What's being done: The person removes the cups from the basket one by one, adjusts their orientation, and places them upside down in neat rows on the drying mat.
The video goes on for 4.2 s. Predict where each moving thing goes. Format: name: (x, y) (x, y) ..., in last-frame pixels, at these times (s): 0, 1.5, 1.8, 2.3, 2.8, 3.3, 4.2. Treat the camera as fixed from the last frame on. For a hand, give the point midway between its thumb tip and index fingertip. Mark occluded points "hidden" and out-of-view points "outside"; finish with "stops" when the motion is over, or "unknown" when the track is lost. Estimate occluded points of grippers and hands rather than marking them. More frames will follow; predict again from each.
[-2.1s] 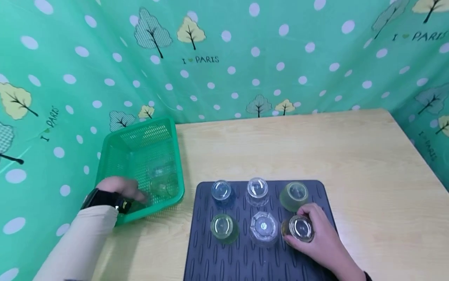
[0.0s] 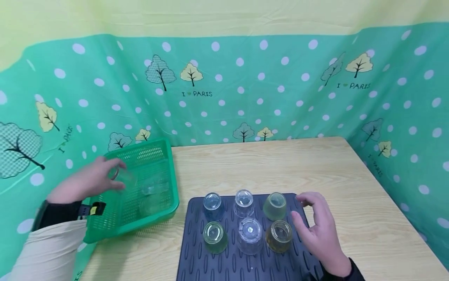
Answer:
pink glass cup: (121, 176) (212, 224) (207, 228) (213, 244) (207, 264) (207, 264) hidden
left hand: (126, 182) (168, 193) (169, 192) (171, 190) stops
right hand: (291, 205) (215, 231) (211, 235) (215, 251) (206, 270) (205, 271) unknown

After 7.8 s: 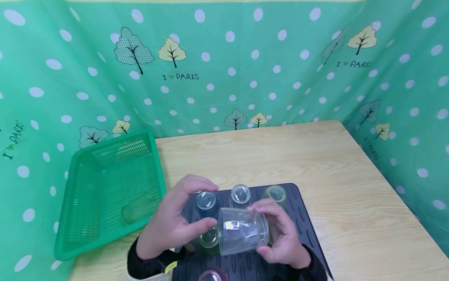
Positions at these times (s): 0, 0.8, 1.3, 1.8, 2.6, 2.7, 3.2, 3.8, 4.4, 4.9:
clear glass cup: (243, 231) (230, 249) (241, 254) (252, 275) stops
left hand: (213, 206) (213, 190) (206, 188) (204, 189) (207, 193) (209, 194) (210, 197) (204, 196) (137, 191) (136, 208)
right hand: (253, 229) (236, 241) (245, 250) outside outside outside (238, 280) (246, 279) outside (237, 269)

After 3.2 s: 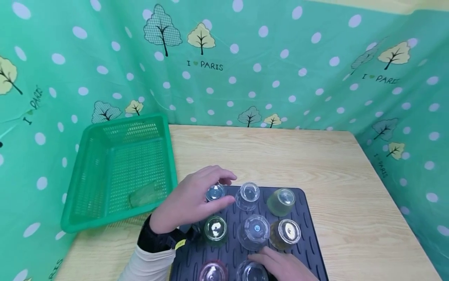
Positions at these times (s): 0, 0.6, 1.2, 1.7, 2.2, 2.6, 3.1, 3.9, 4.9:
light green glass cup: (147, 194) (147, 194) (147, 191) (146, 187) (150, 185) (154, 186) (155, 185) (154, 188) (237, 188)
left hand: (233, 191) (228, 190) (153, 176) (148, 193) (150, 197) (150, 196) (152, 197) (150, 197) (231, 186)
right hand: (247, 276) (259, 276) (255, 277) (278, 266) (282, 243) (275, 239) (272, 239) (270, 249) (285, 219)

